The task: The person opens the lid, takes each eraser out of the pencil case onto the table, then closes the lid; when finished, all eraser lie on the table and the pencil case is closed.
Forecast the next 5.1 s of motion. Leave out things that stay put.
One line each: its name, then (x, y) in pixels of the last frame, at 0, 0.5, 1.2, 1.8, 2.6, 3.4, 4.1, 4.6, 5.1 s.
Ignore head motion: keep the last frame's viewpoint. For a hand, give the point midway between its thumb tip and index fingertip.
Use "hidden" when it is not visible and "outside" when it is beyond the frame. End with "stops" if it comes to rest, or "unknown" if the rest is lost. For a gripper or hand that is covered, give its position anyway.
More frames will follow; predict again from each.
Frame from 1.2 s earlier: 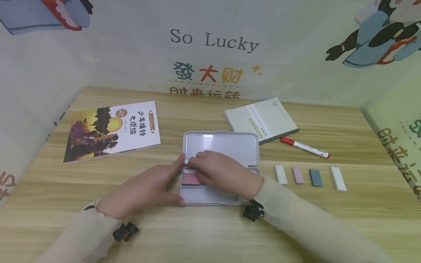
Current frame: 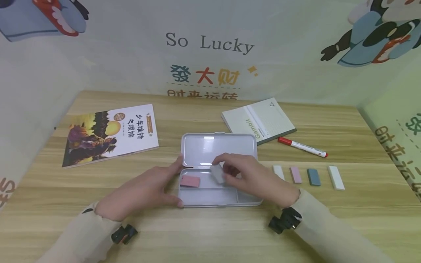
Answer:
white rectangular eraser: (218, 173) (251, 179) (296, 196) (305, 200) (304, 199) stops
right hand: (212, 168) (245, 173) (287, 187) (295, 191) (293, 190) (294, 189) (236, 173) (193, 174) (185, 176)

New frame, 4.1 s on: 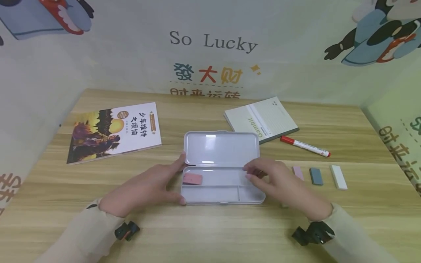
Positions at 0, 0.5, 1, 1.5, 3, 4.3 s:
salmon pink eraser: (193, 178) (193, 178) (192, 178) (194, 177) (280, 186) (324, 201)
right hand: (238, 172) (196, 172) (188, 174) (187, 171) (272, 178) (311, 192)

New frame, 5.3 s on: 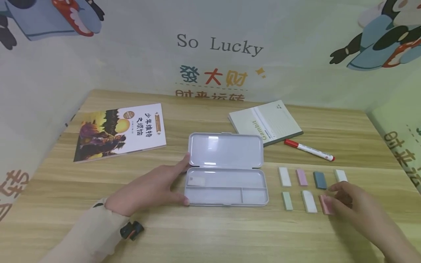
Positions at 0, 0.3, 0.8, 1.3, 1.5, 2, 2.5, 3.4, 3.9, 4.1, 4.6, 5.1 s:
white eraser with small logo: (196, 180) (196, 180) (196, 180) (196, 180) (196, 180) (195, 180) (203, 178) (307, 187) (344, 203) (349, 206) stops
right hand: (312, 190) (280, 175) (220, 172) (196, 175) (194, 174) (190, 174) (197, 172) (295, 180) (330, 193) (335, 196) stops

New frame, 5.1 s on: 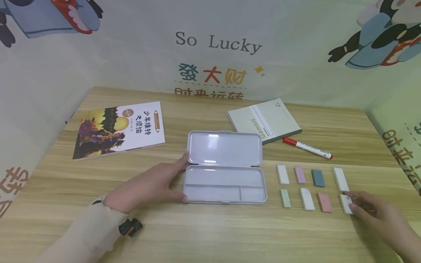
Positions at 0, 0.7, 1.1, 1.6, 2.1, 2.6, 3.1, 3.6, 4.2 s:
white pencil case lid: (225, 148) (225, 148) (225, 148) (225, 149) (225, 148) (226, 148) (225, 158) (224, 181) (224, 183)
right hand: (332, 192) (333, 186) (284, 156) (252, 138) (250, 137) (253, 136) (251, 156) (238, 182) (238, 182)

